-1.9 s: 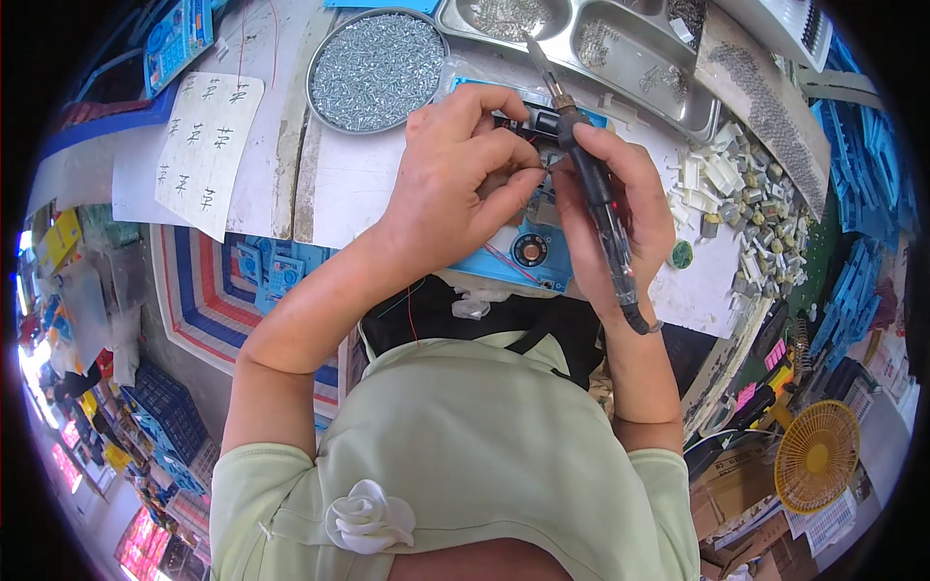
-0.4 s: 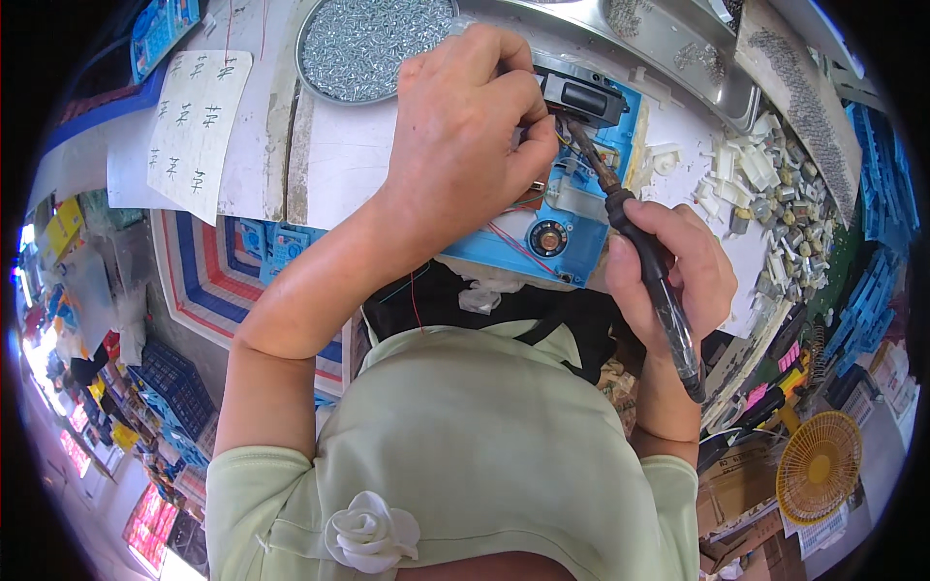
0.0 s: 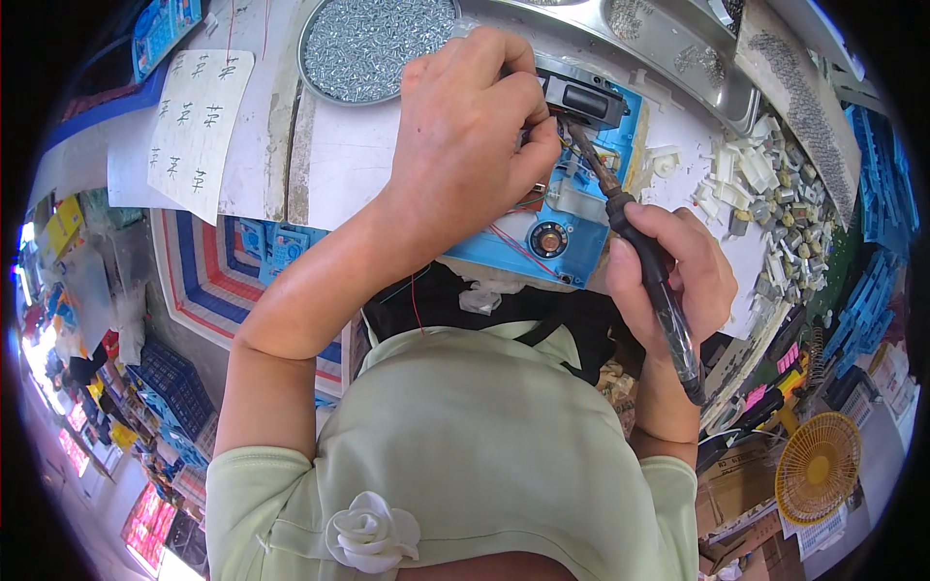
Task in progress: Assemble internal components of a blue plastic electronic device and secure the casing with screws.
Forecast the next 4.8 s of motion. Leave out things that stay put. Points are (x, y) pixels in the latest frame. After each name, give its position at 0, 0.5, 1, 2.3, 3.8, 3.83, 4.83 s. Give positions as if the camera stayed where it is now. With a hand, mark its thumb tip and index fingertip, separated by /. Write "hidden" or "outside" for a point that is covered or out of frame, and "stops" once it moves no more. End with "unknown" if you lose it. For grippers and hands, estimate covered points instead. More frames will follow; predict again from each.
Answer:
black soldering iron: (639, 245) (642, 247) (659, 268) (686, 280) (674, 325) (669, 323) (663, 325)
left hand: (537, 127)/(528, 118) (538, 126)/(527, 121) (538, 123)/(526, 118) (546, 107)/(556, 78) (542, 206)/(560, 197) (541, 208)/(560, 198) (544, 192)/(565, 187)
right hand: (611, 237)/(636, 203) (613, 238)/(637, 203) (632, 260)/(659, 229) (664, 277)/(698, 251) (665, 332)/(682, 299) (658, 331)/(673, 298) (651, 325)/(667, 296)

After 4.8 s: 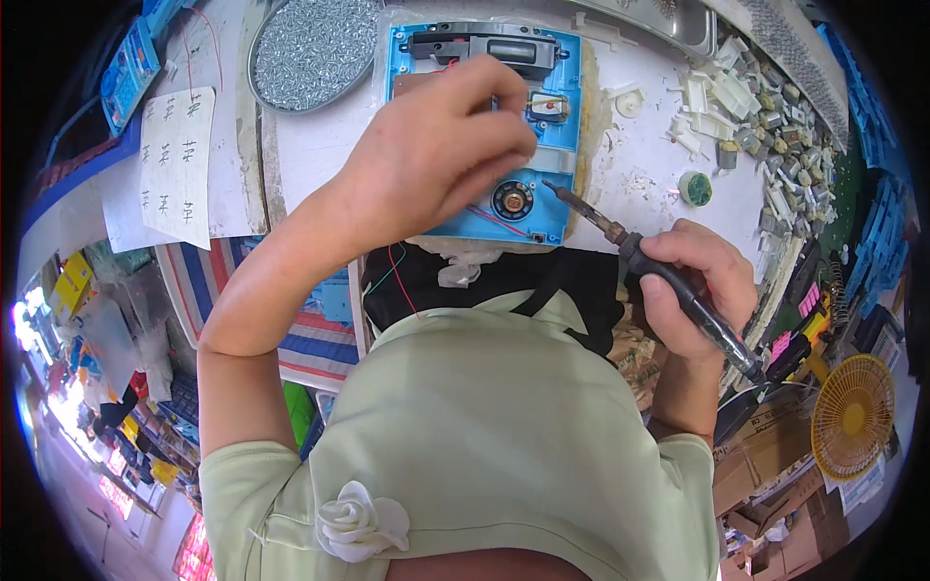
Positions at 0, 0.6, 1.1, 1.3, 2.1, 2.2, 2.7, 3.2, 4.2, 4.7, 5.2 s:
black soldering iron: (652, 272) (649, 276) (632, 275) (627, 271) (631, 280) (632, 278) (646, 276) (664, 267) (619, 281) (663, 294) (672, 290)
left hand: (499, 154)/(516, 143) (501, 182)/(515, 169) (498, 182)/(512, 170) (498, 182)/(512, 170) (497, 182)/(510, 170) (493, 184)/(510, 170) (492, 187)/(514, 172) (500, 191)/(517, 178) stops
right hand: (640, 274)/(650, 238) (632, 276)/(644, 242) (618, 285)/(633, 243) (614, 278)/(627, 238) (624, 281)/(639, 248) (625, 282)/(639, 247) (635, 281)/(654, 245) (649, 278)/(672, 243) (610, 282)/(622, 246) (649, 297)/(669, 263) (658, 292)/(678, 259)

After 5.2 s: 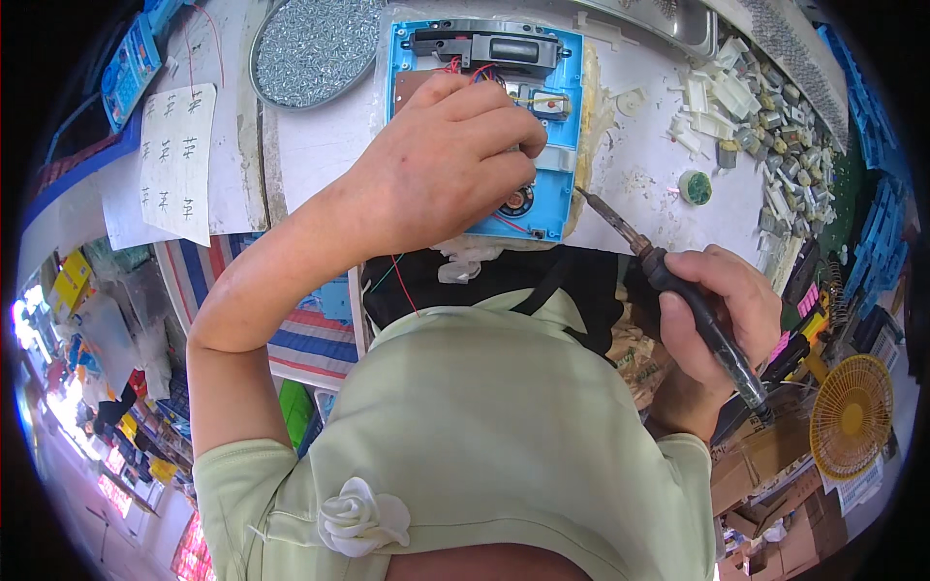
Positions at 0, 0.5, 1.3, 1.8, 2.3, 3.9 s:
black soldering iron: (676, 286) (783, 384) (815, 425) (832, 354) (840, 344) (840, 344)
left hand: (498, 193)/(519, 179) (506, 213)/(521, 194) (460, 169)/(484, 159) (478, 158)/(506, 146) (439, 150)/(467, 137) (489, 185)/(509, 170)
right hand: (660, 291)/(680, 257) (688, 296)/(710, 264) (814, 421)/(822, 411) (823, 351)/(822, 329) (516, 207)/(548, 199) (530, 207)/(535, 199)

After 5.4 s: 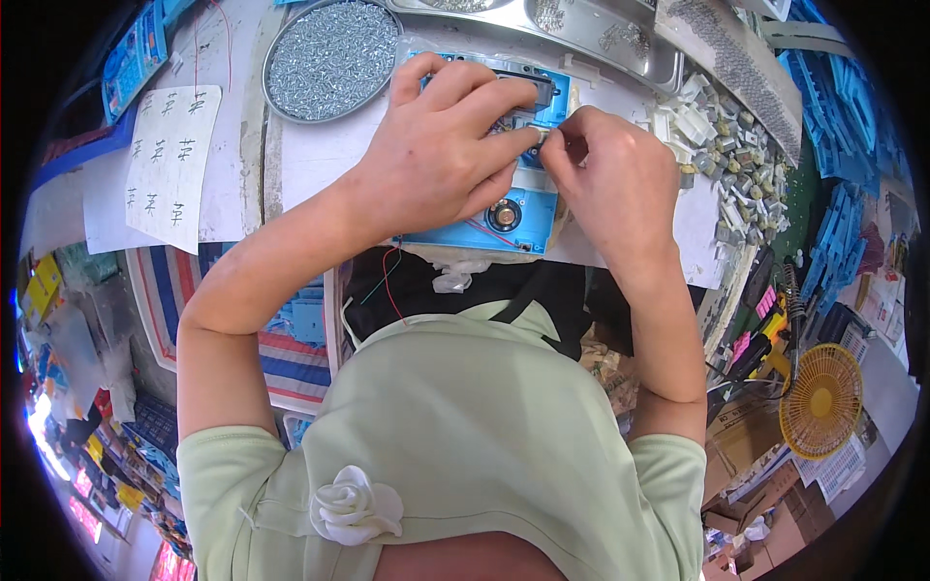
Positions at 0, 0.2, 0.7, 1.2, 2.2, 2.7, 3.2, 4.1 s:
blue plastic back cover: hidden hidden hidden hidden hidden (527, 63) (493, 148) (487, 150)
left hand: (496, 158)/(528, 139) (495, 158)/(525, 140) (497, 175)/(530, 139) (491, 138)/(516, 120) (533, 114)/(555, 90) (502, 120)/(499, 46) (457, 178)/(428, 84) (418, 209)/(399, 144)
right hand: (545, 140)/(571, 144) (555, 141)/(572, 149) (551, 145)/(565, 156) (843, 104)/(847, 101) unknown

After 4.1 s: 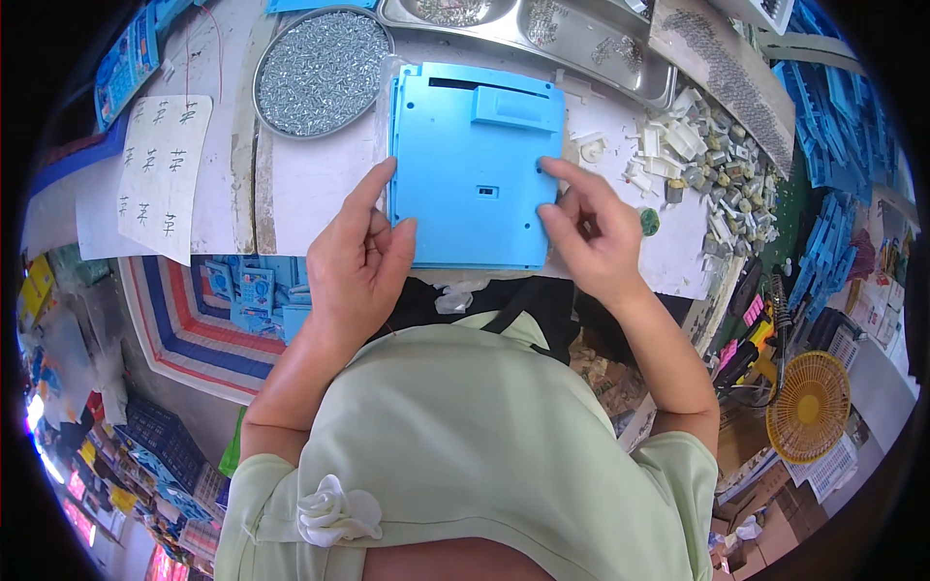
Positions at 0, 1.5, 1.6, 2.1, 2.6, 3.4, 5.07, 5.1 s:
blue plastic back cover: (475, 167) (469, 169) (470, 169) (446, 145) (400, 133) (472, 159) (468, 170) (468, 170)
left hand: (407, 226)/(388, 162) (396, 257)/(368, 183) (389, 228)/(353, 152) (334, 194)/(367, 129) (307, 174)/(341, 149) (405, 220)/(377, 126) (316, 123)/(312, 104) (298, 97)/(293, 83)
right hand: (539, 215)/(543, 167) (531, 199)/(532, 147) (532, 198)/(535, 146) (586, 189)/(594, 141) (540, 215)/(541, 185) (535, 246)/(586, 162) (529, 220)/(528, 189) (527, 222)/(531, 194)

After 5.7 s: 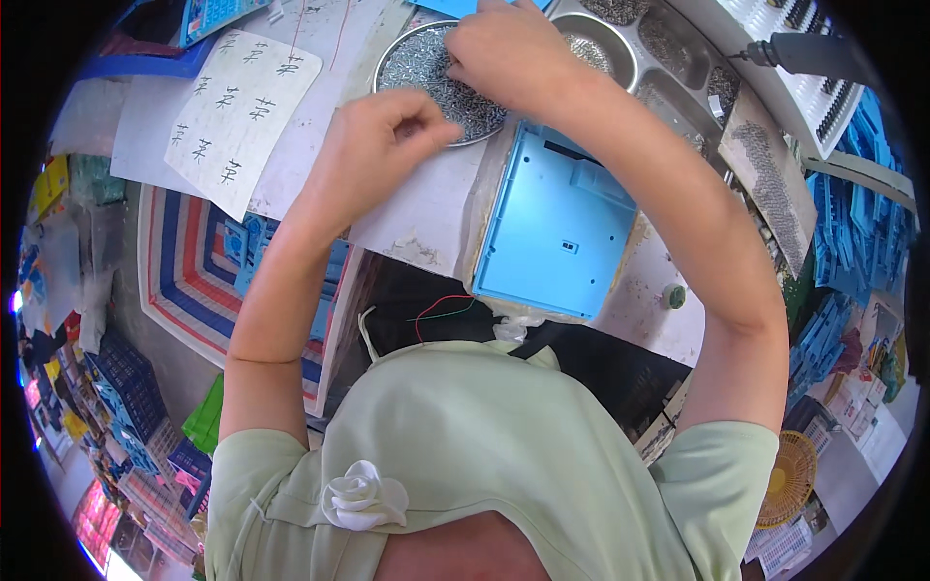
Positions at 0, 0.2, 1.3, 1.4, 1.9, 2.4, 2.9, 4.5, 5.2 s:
grey electric screwdriver: (814, 55) (814, 55) (814, 55) (814, 55) hidden hidden hidden hidden (759, 365)
left hand: (447, 128)/(428, 134) (485, 155)/(468, 154) (526, 152)/(503, 142) (528, 151)/(503, 141) (447, 82)/(431, 73) (436, 60)/(411, 62) (579, 281)/(584, 277) (544, 211)/(541, 206) (548, 229)/(566, 208)
right hand: (472, 60)/(477, 60) (481, 53)/(488, 52) (629, 167)/(632, 163) (627, 165)/(631, 162) (664, 203)/(665, 200) (593, 231)/(614, 235) (647, 241)/(657, 246) unknown

